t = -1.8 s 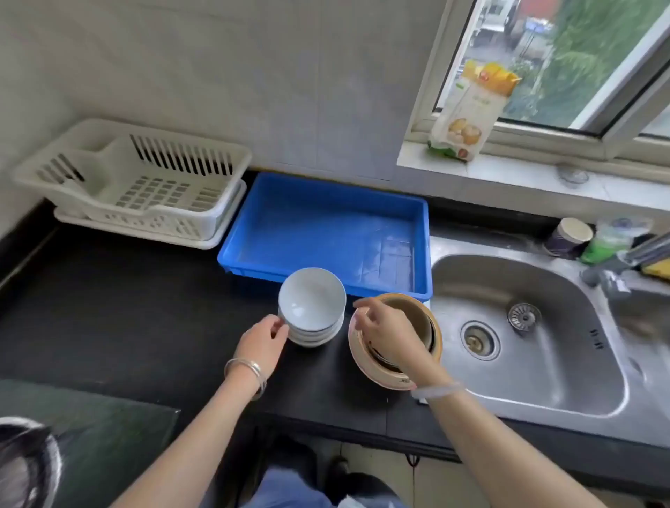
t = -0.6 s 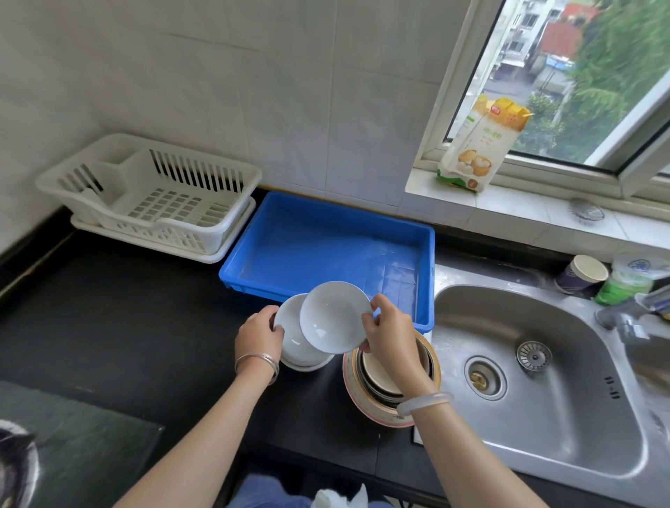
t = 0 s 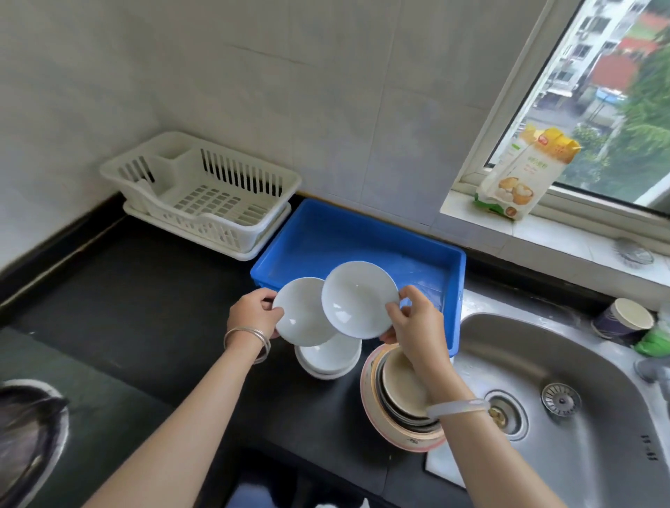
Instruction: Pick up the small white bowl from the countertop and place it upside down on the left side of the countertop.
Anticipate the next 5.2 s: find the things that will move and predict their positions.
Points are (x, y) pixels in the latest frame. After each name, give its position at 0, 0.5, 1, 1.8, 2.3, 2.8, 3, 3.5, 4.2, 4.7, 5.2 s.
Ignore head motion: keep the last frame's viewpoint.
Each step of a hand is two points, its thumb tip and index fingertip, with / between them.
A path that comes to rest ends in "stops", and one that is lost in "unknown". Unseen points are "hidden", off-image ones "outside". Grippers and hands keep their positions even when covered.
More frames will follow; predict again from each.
small white bowl: (360, 300) (231, 259) (153, 247) (143, 248) (121, 231) (112, 225) stops
small white bowl: (306, 311) (172, 290) (95, 284) (85, 280) (71, 264) (65, 259) stops
small white bowl: (329, 351) (329, 351) (329, 351) (329, 351) (329, 351) (329, 351) (329, 351) (329, 351) (329, 351) (330, 341) (349, 328)
left hand: (279, 309)/(283, 297) (142, 297)/(138, 285) (74, 302)/(64, 298) (76, 295)/(68, 300) (65, 277)/(62, 284) (63, 271)/(57, 279) (63, 273)/(56, 279) (69, 278)/(58, 280) (281, 318)/(290, 317) (297, 331)/(303, 323) (304, 332)/(306, 327)
right hand: (392, 304)/(392, 305) (261, 257)/(260, 256) (177, 242)/(176, 237) (160, 255)/(174, 244) (135, 239)/(150, 231) (125, 234)/(139, 225) (123, 233)/(136, 223) (128, 224)/(138, 226) (334, 302)/(328, 302) (360, 331)/(362, 329) (379, 322)/(380, 322)

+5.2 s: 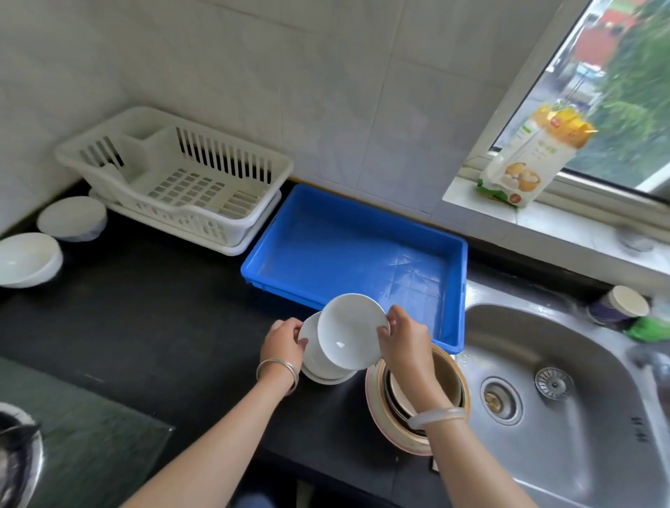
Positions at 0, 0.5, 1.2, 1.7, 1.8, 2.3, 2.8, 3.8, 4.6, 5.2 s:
small white bowl: (353, 331) (360, 330) (247, 284) (161, 267) (150, 262) (137, 256) (124, 242) (115, 239) stops
small white bowl: (320, 349) (323, 346) (189, 305) (85, 302) (77, 298) (66, 292) (65, 287) stops
small white bowl: hidden hidden (316, 346) hidden hidden hidden hidden hidden (327, 347) (330, 347)
left hand: (302, 335)/(304, 329) (303, 320)/(309, 324) (157, 317)/(158, 305) (61, 328)/(55, 318) (56, 324)/(49, 316) (54, 318)/(42, 313) (57, 310)/(48, 308) (75, 319)/(57, 317) (304, 354)/(299, 338) (304, 361)/(301, 347)
right hand: (385, 323)/(386, 324) (391, 325)/(391, 314) (278, 280)/(274, 267) (185, 267)/(189, 257) (174, 264)/(178, 253) (158, 260)/(169, 251) (141, 255)/(157, 246) (140, 246)/(151, 243) (363, 332)/(367, 333) (363, 330)/(364, 322)

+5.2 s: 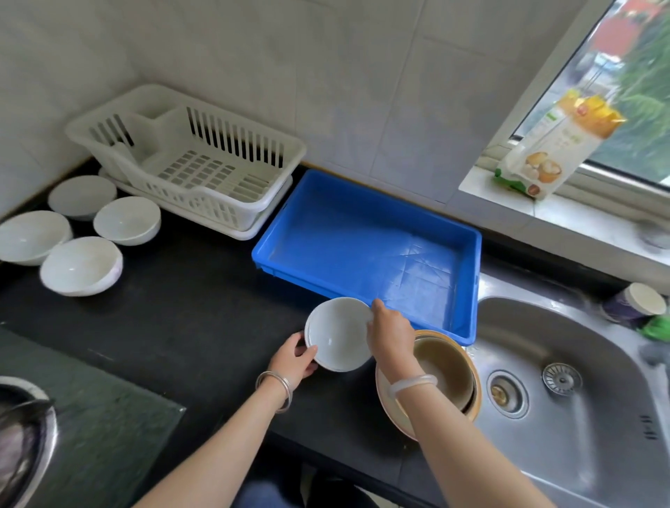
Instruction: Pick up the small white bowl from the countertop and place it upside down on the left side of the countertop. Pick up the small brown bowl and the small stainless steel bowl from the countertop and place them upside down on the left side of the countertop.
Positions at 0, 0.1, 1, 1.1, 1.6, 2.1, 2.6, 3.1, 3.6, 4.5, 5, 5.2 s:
small white bowl: (342, 334) (344, 333) (285, 281) (261, 276) (198, 256) (198, 257) (179, 243) stops
wider white patterned bowl: (335, 337) (334, 336) (232, 309) (207, 306) (140, 304) (138, 303) (135, 297) stops
small brown bowl: (437, 375) (437, 375) (437, 375) (437, 375) hidden hidden hidden hidden hidden (436, 377) (448, 378) (462, 375)
left hand: (315, 347)/(311, 333) (315, 346)/(311, 331) (207, 326)/(195, 310) (180, 327)/(168, 312) (115, 329)/(105, 318) (117, 329)/(105, 320) (116, 321)/(102, 317) (116, 321)/(106, 318) (194, 334)/(194, 328) (406, 361)/(411, 346) (405, 357)/(408, 351) (413, 361)/(412, 357)
right hand: (375, 318)/(375, 311) (377, 318)/(378, 310) (317, 280)/(315, 269) (293, 274)/(291, 264) (228, 257)/(226, 246) (223, 265)/(229, 251) (200, 256)/(209, 246) (201, 252)/(206, 246) (257, 264)/(247, 270) (464, 368)/(472, 367) (481, 362)/(489, 366) (493, 364)/(501, 368)

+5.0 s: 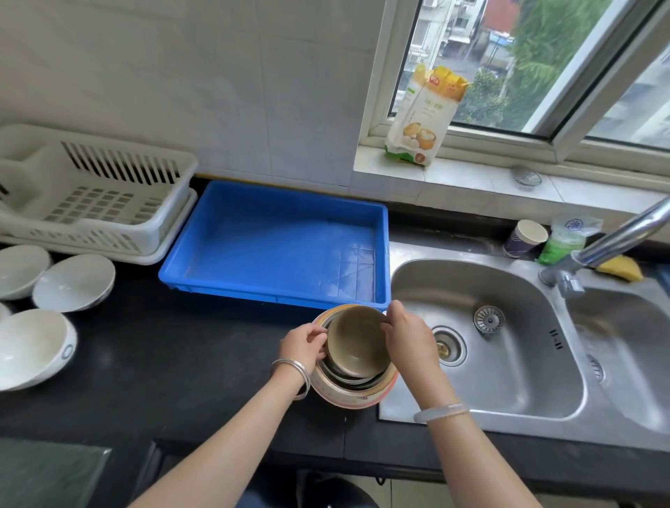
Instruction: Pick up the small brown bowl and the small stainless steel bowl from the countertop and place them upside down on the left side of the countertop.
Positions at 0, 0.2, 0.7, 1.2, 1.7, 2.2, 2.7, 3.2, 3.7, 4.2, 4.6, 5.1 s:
small brown bowl: (359, 341) (369, 335) (372, 310) (260, 303) (152, 307) (131, 307) stops
small brown bowl: hidden (347, 349) (336, 329) (201, 333) (99, 366) stops
small stainless steel bowl: hidden hidden (352, 342) (352, 342) (352, 342) (352, 342) (352, 342) (352, 342) (352, 342) (351, 348) (359, 346) (377, 336)
left hand: (321, 334)/(325, 328) (329, 336)/(328, 333) (309, 326)/(304, 329) (174, 350)/(166, 353) (83, 394)/(72, 395) (79, 397)/(70, 396) (77, 394)/(72, 390) (77, 400)/(79, 401) (231, 356)/(240, 352) (319, 347)/(315, 329) (324, 347)/(315, 324) (325, 339)/(322, 326)
right hand: (388, 319)/(393, 321) (397, 318)/(402, 320) (398, 308)/(395, 300) (294, 298)/(289, 290) (187, 304)/(187, 297) (165, 305)/(166, 298) (158, 310)/(164, 299) (161, 304)/(163, 300) (303, 301)/(295, 306) (377, 341)/(391, 337) (394, 333)/(395, 331) (411, 333)/(411, 331)

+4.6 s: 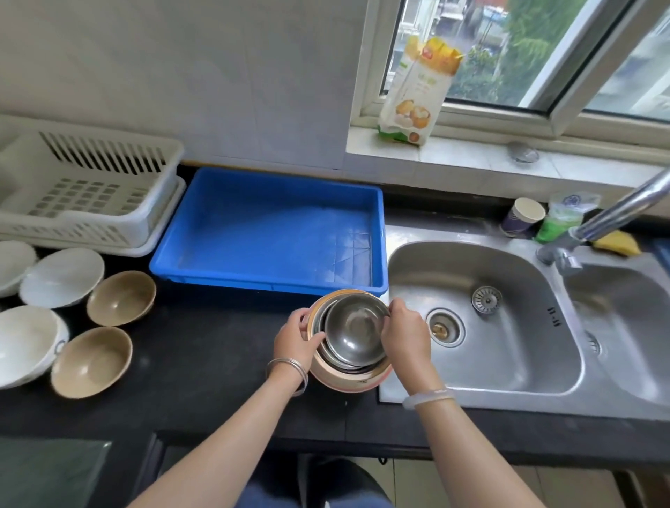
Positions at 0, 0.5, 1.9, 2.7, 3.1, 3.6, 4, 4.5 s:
small stainless steel bowl: (357, 330) (375, 320) (245, 297) (183, 314) stops
small stainless steel bowl: hidden (346, 340) (191, 350) (156, 386) (157, 387) (159, 387) (151, 389) (151, 389)
left hand: (322, 333)/(312, 310) (323, 324)/(318, 312) (152, 361)/(148, 361) (118, 404)/(117, 402) (114, 401)/(118, 401) (112, 407)/(115, 398) (132, 394)/(134, 378) (314, 327)/(309, 322)
right hand: (392, 316)/(393, 314) (409, 315)/(409, 314) (279, 294)/(275, 288) (214, 313)/(213, 310) (211, 313)/(210, 309) (211, 309)/(212, 306) (275, 295)/(265, 297) (376, 330)/(385, 319)

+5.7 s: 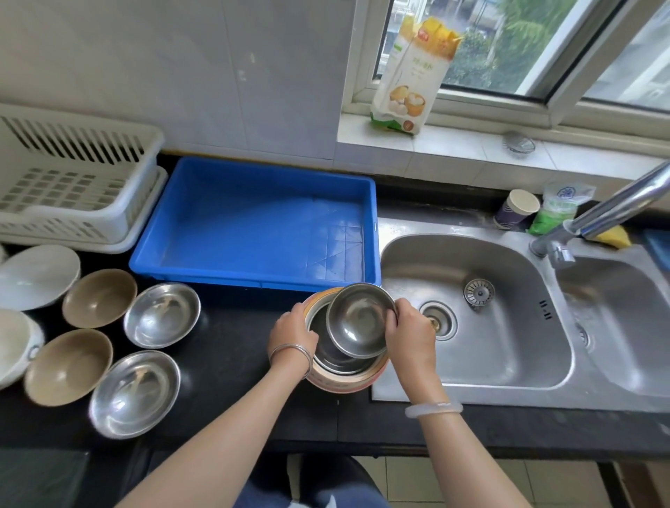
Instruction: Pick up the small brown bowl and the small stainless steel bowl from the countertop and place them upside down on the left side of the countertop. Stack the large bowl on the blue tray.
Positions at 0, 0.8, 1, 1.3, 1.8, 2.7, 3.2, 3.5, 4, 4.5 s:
small stainless steel bowl: (361, 320) (375, 318) (381, 313) (369, 294) (267, 300) (237, 317) (231, 314) stops
stainless steel bowl: (338, 340) (342, 336) (338, 328) (320, 313) (237, 368) (230, 390) (226, 389) (226, 389) (215, 391) (215, 391)
large orange-rimmed bowl: (344, 335) (344, 335) (344, 335) (344, 335) (344, 335) (344, 335) (344, 335) (344, 335) (344, 335) (324, 338)
left hand: (311, 329)/(305, 314) (314, 308)/(312, 314) (310, 300)/(309, 309) (282, 291)/(285, 296) (190, 364)/(193, 366) (182, 387)/(188, 382) (174, 393)/(184, 364) (172, 393)/(184, 360) (273, 333)/(275, 320) (281, 332)/(282, 339)
right hand: (395, 309)/(394, 319) (408, 313)/(405, 320) (414, 310)/(408, 306) (399, 292)/(393, 288) (295, 290)/(291, 288) (270, 310)/(265, 309) (264, 312)/(256, 308) (257, 310)/(255, 311) (378, 319)/(380, 297) (367, 335)/(364, 337)

